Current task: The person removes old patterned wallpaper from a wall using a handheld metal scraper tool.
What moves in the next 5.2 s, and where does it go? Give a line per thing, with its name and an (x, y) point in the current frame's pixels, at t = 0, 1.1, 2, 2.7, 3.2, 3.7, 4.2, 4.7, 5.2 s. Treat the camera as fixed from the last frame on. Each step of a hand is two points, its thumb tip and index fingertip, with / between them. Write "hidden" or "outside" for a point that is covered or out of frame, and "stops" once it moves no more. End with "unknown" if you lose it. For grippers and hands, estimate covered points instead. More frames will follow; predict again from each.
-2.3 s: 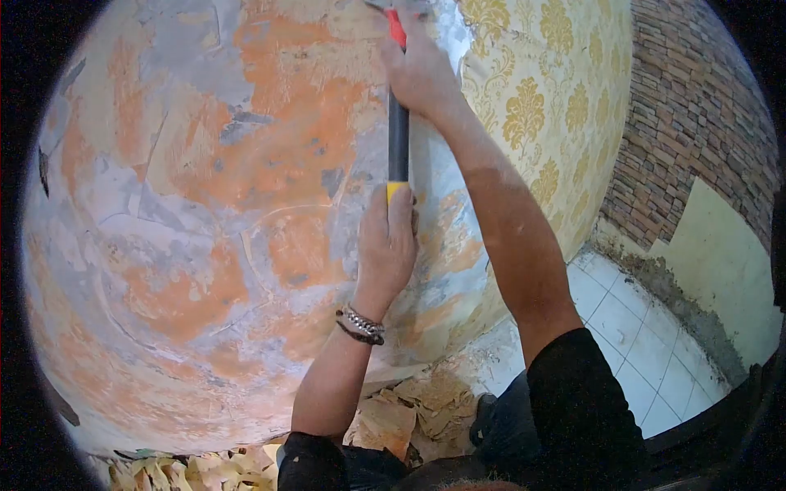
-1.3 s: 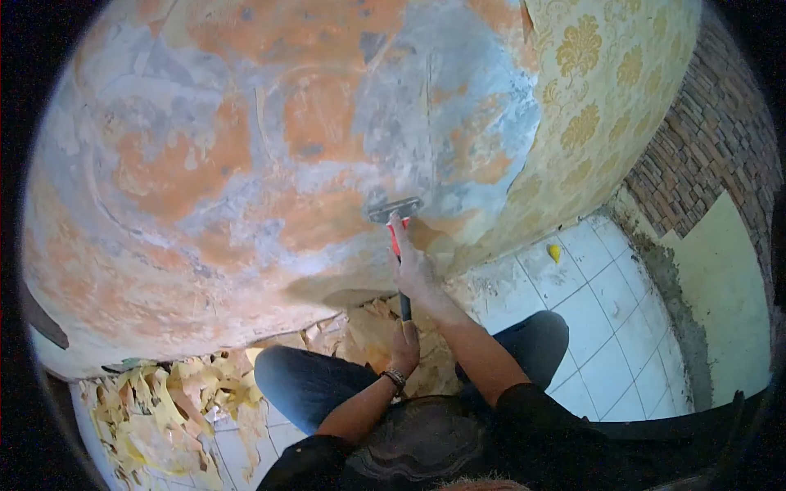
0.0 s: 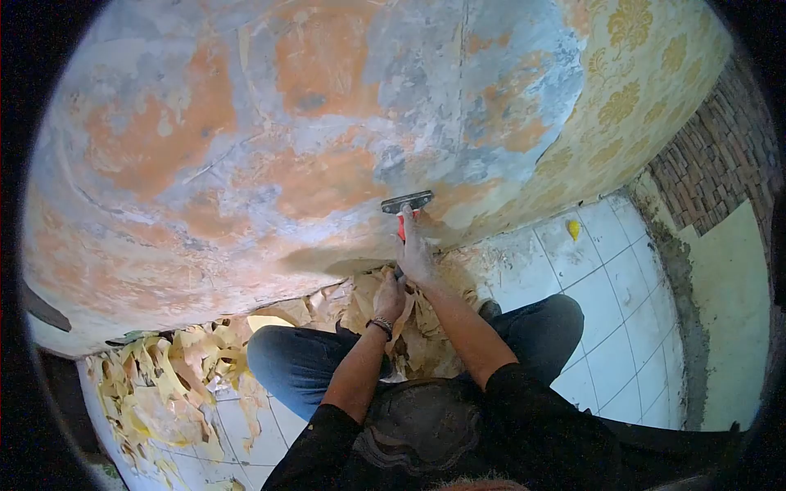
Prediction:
metal scraper with red, black and yellow handle: (404, 237) (408, 227) (413, 223) (411, 216) (412, 201) (413, 201) (410, 176) (397, 76) (412, 259)
left hand: (403, 277)/(395, 277) (414, 274)/(412, 264) (421, 281)/(421, 266) (422, 267)/(419, 261) (426, 266)/(420, 255) (427, 262)/(422, 255) (433, 260)/(427, 246) (434, 183)/(434, 171) (428, 303)/(425, 293)
right hand: (393, 238)/(408, 206) (400, 222)/(411, 193) (415, 216)/(422, 185) (408, 210)/(417, 179) (412, 198)/(421, 162) (409, 196)/(420, 157) (407, 176)/(411, 135) (375, 67)/(386, 10) (405, 257)/(410, 229)

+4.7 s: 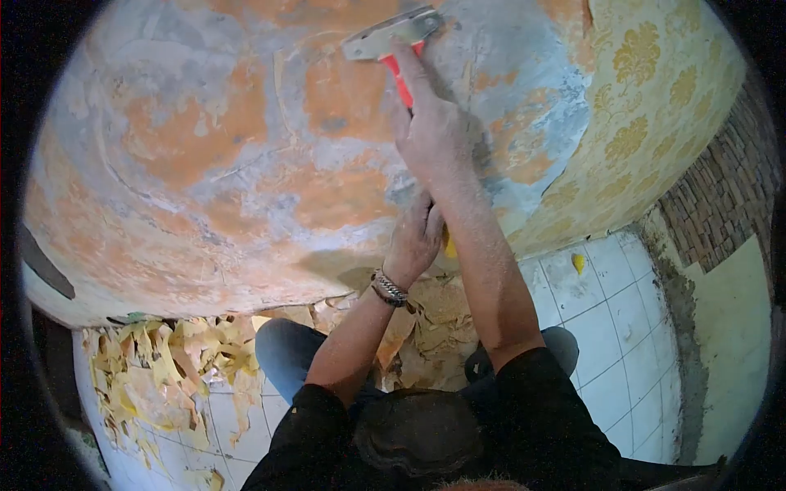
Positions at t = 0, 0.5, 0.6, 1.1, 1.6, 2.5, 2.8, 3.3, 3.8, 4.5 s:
metal scraper with red, black and yellow handle: (410, 108) (416, 278) (427, 278) (405, 240) (380, 219) (448, 209) (471, 202) (481, 203) (492, 206) (446, 236)
left hand: (437, 207)/(439, 197) (428, 323)/(426, 313) (430, 329)/(429, 320) (348, 306)/(335, 291) (295, 280)/(283, 267) (364, 284)/(355, 267) (395, 275)/(385, 254) (410, 282)/(405, 260) (420, 271)/(416, 253) (381, 288)/(380, 271)
right hand: (390, 99)/(403, 48) (409, 276)/(416, 249) (415, 279)/(428, 254) (408, 228)/(438, 211) (385, 212)/(422, 196) (460, 200)/(484, 189) (473, 194)/(498, 183) (487, 195)/(503, 184) (497, 200)/(519, 193) (450, 229)/(465, 222)

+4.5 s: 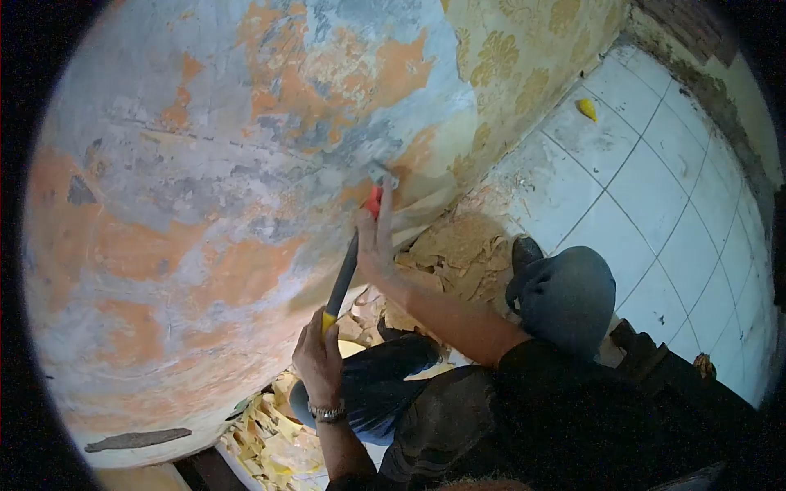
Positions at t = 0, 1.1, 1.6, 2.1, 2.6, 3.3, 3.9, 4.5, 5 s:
metal scraper with red, black and yellow handle: (367, 222) (307, 272) (308, 272) (301, 268) (328, 252) (305, 263) (301, 264) (313, 257) (334, 247)
left hand: (330, 326)/(321, 309) (270, 374)/(254, 356) (266, 373)/(250, 354) (253, 363)/(238, 342) (273, 347)/(261, 325) (252, 358)/(238, 338) (244, 350)/(236, 334) (269, 363)/(248, 340) (291, 353)/(273, 331)
right hand: (366, 211)/(386, 182) (296, 265)/(333, 225) (298, 260)/(334, 222) (293, 256)/(329, 221) (320, 237)/(337, 217) (300, 248)/(327, 221) (299, 246)/(316, 225) (309, 240)/(319, 239) (332, 228)/(339, 224)

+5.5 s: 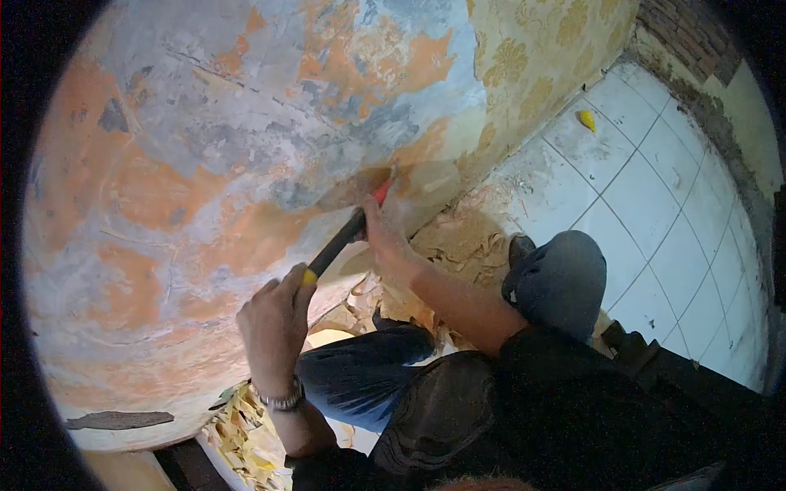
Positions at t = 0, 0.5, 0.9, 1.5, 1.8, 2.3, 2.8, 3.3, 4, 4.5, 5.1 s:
metal scraper with red, black and yellow handle: (367, 211) (370, 207) (384, 198) (389, 188) (397, 182) (452, 159) (445, 162) (461, 163) (431, 249) (342, 207) (443, 226)
left hand: (312, 285)/(301, 266) (315, 294)/(303, 274) (331, 283)/(319, 261) (331, 275)/(323, 254) (345, 276)/(336, 256) (412, 222)/(401, 208) (401, 228)/(396, 209) (417, 257)/(405, 228) (292, 235)/(280, 210) (297, 240)/(282, 214) (296, 202)/(248, 182)
right hand: (365, 195)/(371, 190) (361, 196)/(373, 183) (374, 192)/(395, 175) (382, 174)/(411, 151) (393, 169)/(419, 149) (447, 142)/(459, 129) (444, 146)/(472, 133) (454, 144)/(473, 135) (413, 239)/(426, 214) (319, 209)/(319, 169) (428, 216)/(435, 218)

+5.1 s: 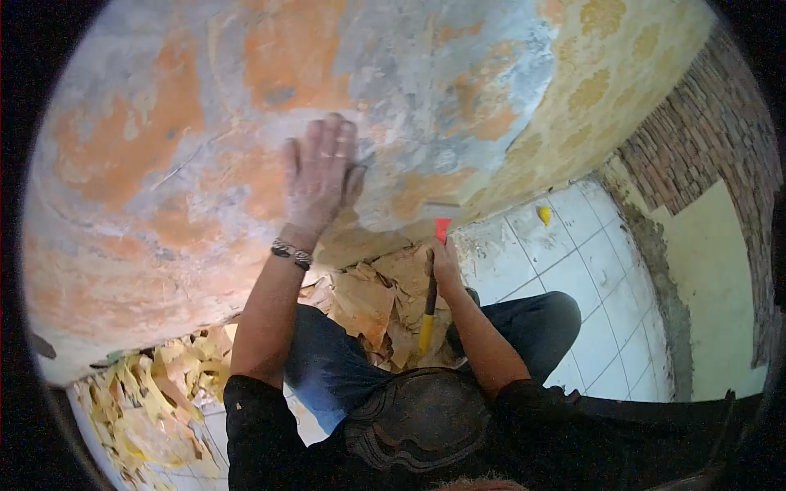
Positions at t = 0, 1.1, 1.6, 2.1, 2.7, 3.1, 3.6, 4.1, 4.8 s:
metal scraper with red, black and yellow handle: (438, 250) (439, 220) (435, 200) (428, 202) (428, 195) (441, 145) (477, 170) (417, 229) (415, 225)
left hand: (361, 168)/(343, 124) (344, 115)/(311, 74) unknown
right hand: (430, 238)/(432, 243) (438, 213)/(432, 212) (428, 193)/(430, 193) (420, 198)/(424, 191) (416, 193)/(421, 192) (433, 129)/(433, 131) (472, 154)/(470, 160) (408, 221)/(416, 217) (401, 212)/(410, 208)

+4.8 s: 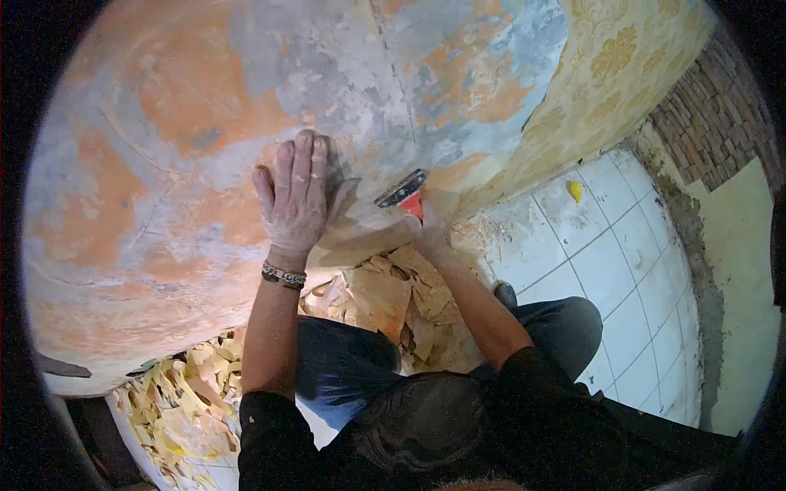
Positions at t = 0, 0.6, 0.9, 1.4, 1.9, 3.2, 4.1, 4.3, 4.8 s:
metal scraper with red, black and yellow handle: (421, 223) (403, 211) (399, 210) (401, 203) (395, 192) (322, 170) (446, 263) stops
left hand: (348, 181)/(319, 139) (304, 165)/(256, 132) unknown
right hand: (404, 211)/(416, 203) (380, 200)/(396, 193) (379, 198)/(393, 182) (378, 193)/(398, 155) (369, 184)/(392, 140) (286, 175)/(311, 148) (433, 249)/(449, 244) stops

